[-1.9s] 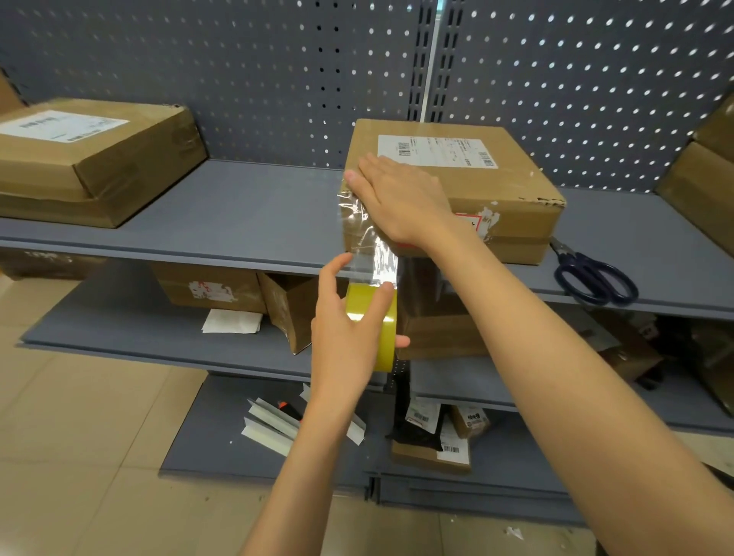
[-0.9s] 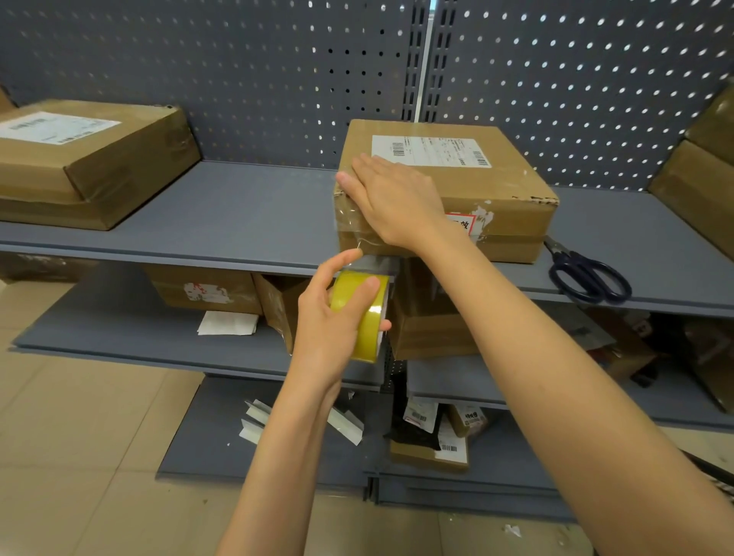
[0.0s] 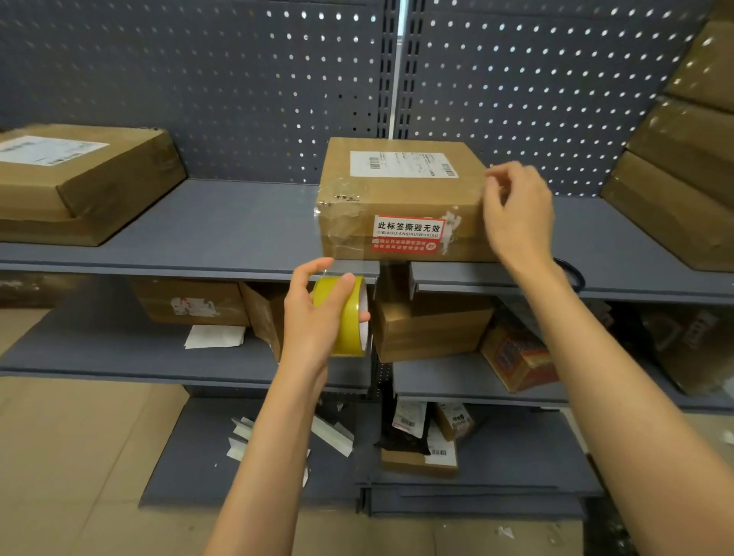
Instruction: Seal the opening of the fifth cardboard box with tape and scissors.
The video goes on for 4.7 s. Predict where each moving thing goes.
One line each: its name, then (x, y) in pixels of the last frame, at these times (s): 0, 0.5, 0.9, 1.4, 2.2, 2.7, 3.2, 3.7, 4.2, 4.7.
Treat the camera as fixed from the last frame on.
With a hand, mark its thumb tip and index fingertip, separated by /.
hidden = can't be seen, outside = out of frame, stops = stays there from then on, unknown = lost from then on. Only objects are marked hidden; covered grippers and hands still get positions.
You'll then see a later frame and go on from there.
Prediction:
yellow tape roll: (342, 315) (345, 317) (346, 316) (344, 317) (343, 320) (342, 319) (335, 328) (330, 336) (357, 323) (359, 315)
scissors with dark blue handles: (570, 275) (535, 262) (555, 242) (447, 254) (413, 280) (412, 278) (406, 286) (426, 217) (549, 207) (525, 254)
left hand: (348, 272)/(331, 253) (354, 277)/(333, 257) (352, 274)/(334, 259) (356, 280)/(333, 259) (355, 280)/(334, 260) (352, 280)/(334, 261) (347, 289)/(325, 272) (343, 299)/(323, 283) (373, 283)/(351, 267) (378, 278)/(348, 262)
right hand: (495, 175)/(488, 173) (543, 254)/(557, 260) (560, 239)/(579, 244) (442, 279)/(458, 258) (403, 298)/(423, 284) (407, 298)/(427, 288) (399, 309)/(421, 294) (421, 240)/(442, 230) (553, 223)/(567, 215) (541, 262)/(547, 263)

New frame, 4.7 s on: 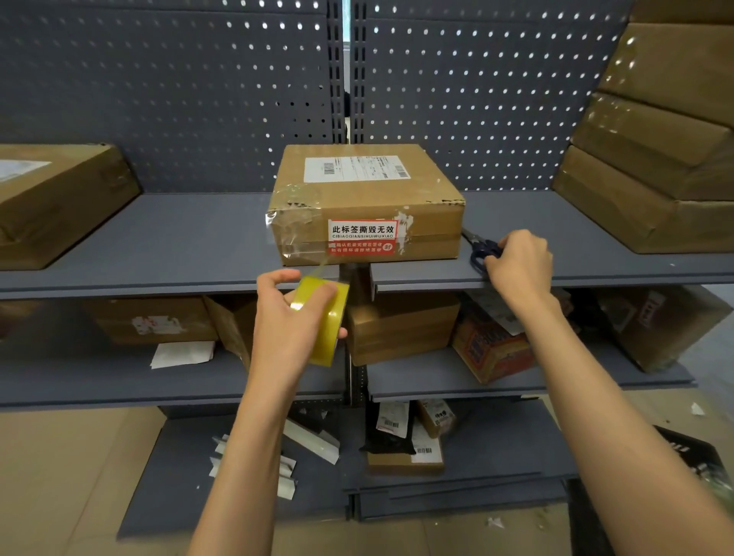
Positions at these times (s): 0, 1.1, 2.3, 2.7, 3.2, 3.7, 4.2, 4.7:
yellow tape roll: (319, 320) (204, 195) (179, 230) stops
left hand: (331, 281)/(301, 268) (232, 202)/(193, 170) (233, 187)/(238, 177) (295, 212)/(310, 184) (279, 198)/(292, 194) (271, 213)/(284, 187) (289, 224)/(299, 194) (283, 217)/(280, 175)
right hand: (494, 255)/(500, 256) (397, 146)/(399, 147) (315, 140)/(326, 184) (280, 200)/(293, 180) (333, 196)/(340, 188) (326, 190)/(326, 194) (292, 223)/(314, 191) (300, 212)/(313, 172)

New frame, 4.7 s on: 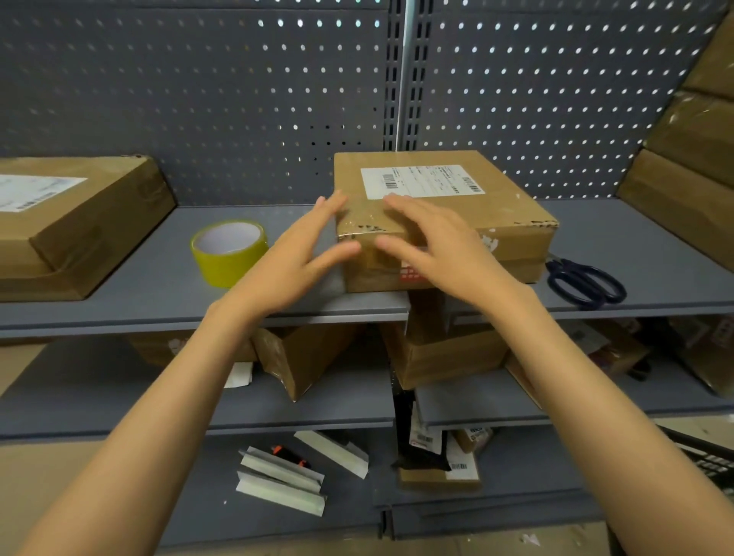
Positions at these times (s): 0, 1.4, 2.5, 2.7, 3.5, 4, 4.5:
left hand: (356, 244)/(345, 193) (349, 273)/(357, 208) (363, 229)/(356, 209) (406, 234)/(404, 209) (515, 236)/(510, 193) (518, 235)/(512, 198) (532, 237)/(536, 201)
right hand: (374, 237)/(383, 190) (368, 260)/(365, 201) (415, 226)/(423, 197) (453, 228)/(463, 203) (531, 232)/(522, 200) (529, 230)/(525, 198) (525, 237)/(530, 208)

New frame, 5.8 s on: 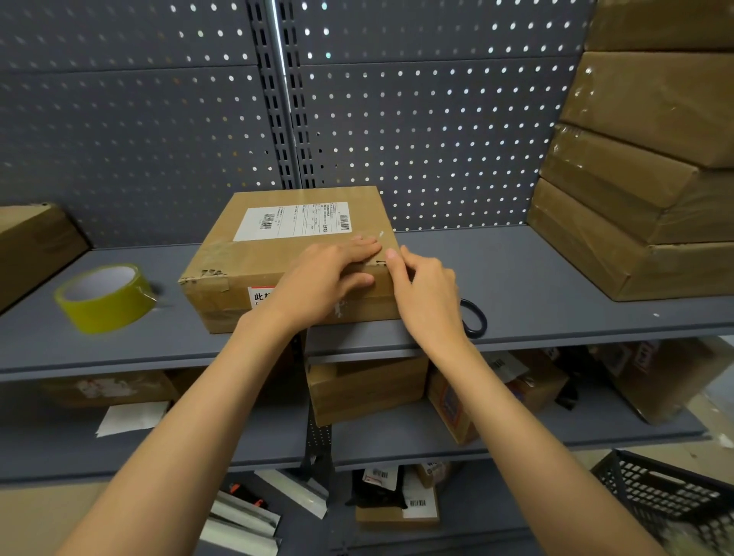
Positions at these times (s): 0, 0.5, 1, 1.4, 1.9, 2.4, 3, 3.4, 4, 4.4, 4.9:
yellow tape roll: (105, 297) (105, 297) (105, 297) (105, 297) (105, 297) (105, 297) (105, 297) (105, 297) (105, 297) (108, 290) (85, 240)
left hand: (373, 273)/(380, 233) (369, 267)/(376, 242) (368, 276)/(374, 237) (367, 275)/(375, 238) (356, 283)/(376, 242) (361, 267)/(353, 248) (297, 258)/(277, 262) (148, 276)/(129, 280) (81, 303)/(67, 296) (134, 299)/(122, 291) (90, 222)/(92, 243)
right hand: (389, 246)/(391, 244) (391, 264)/(383, 238) (388, 277)/(404, 246) (385, 277)/(400, 250) (384, 278)/(404, 238) (408, 263)/(413, 240) (383, 257)/(396, 251) (219, 257)/(237, 243) (114, 273)/(144, 264) (136, 278)/(159, 273) (120, 234)/(132, 234)

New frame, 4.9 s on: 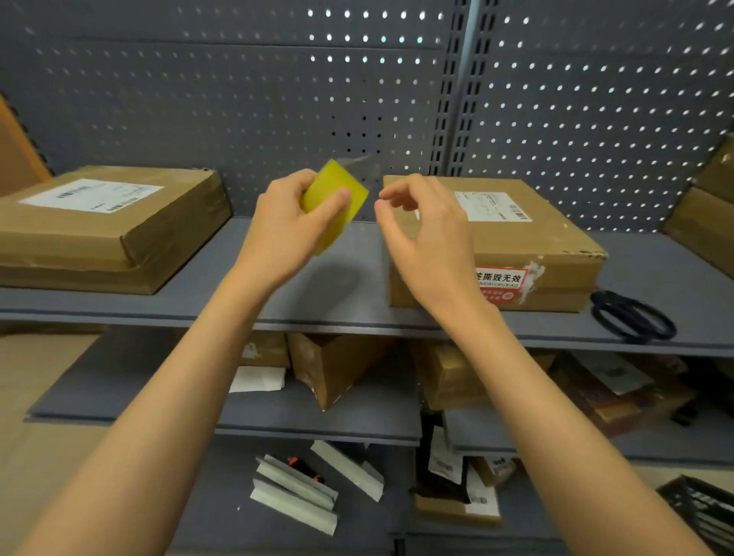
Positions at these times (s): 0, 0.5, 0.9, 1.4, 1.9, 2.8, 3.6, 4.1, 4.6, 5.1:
yellow tape roll: (334, 204) (521, 211) (604, 247) (634, 248) (633, 287) (623, 326) (635, 330) (611, 322) (596, 320) (591, 321)
left hand: (350, 187)/(331, 208) (546, 190)/(525, 213) (642, 224)/(615, 228) (663, 227)/(660, 234) (675, 258)/(672, 260) (660, 284)/(652, 296) (660, 284)/(671, 294) (634, 272)/(641, 288) (617, 272)/(625, 281) (612, 275)/(621, 288)
right hand: (382, 202)/(382, 202) (576, 176)/(579, 123) (638, 199)/(622, 196) (653, 204)/(648, 199) (654, 226)/(645, 233) (658, 198)/(644, 207) (588, 208)/(588, 211) (549, 223)/(551, 228) (536, 231)/(538, 231) (530, 227)/(525, 219)

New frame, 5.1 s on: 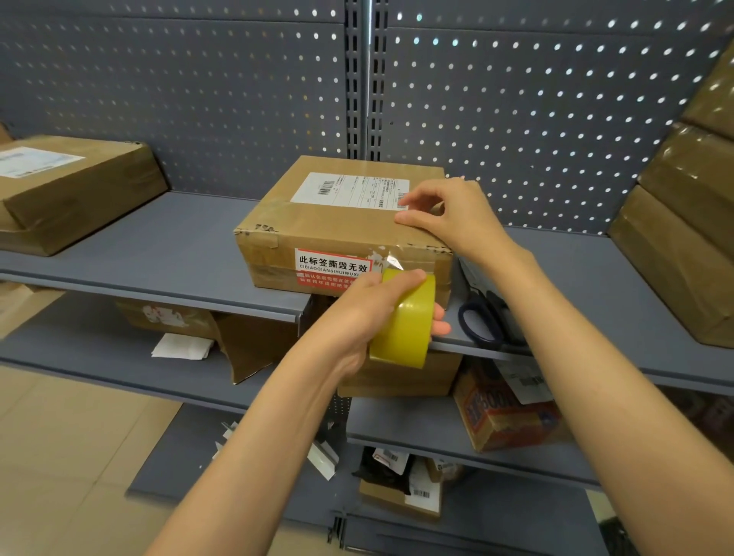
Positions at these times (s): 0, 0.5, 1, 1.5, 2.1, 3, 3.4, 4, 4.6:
yellow tape roll: (404, 316) (404, 318) (405, 331) (402, 344) (401, 354) (397, 351) stops
scissors with dark blue handles: (484, 310) (484, 310) (484, 310) (484, 310) (484, 310) (484, 310) (487, 308) (501, 278) (528, 353)
left hand: (427, 269)/(436, 285) (427, 268)/(436, 289) (424, 275)/(434, 299) (423, 287)/(431, 308) (423, 300)/(427, 319) (419, 304)/(414, 309) (422, 306)/(409, 312) (423, 309)/(390, 292) (420, 303)/(390, 279)
right hand: (394, 216)/(398, 207) (383, 229)/(385, 208) (383, 234)/(389, 204) (382, 230)/(389, 203) (382, 232)/(390, 203) (511, 276)/(518, 284) (480, 303)/(504, 304) (477, 286)/(506, 277) (490, 366)/(526, 340)

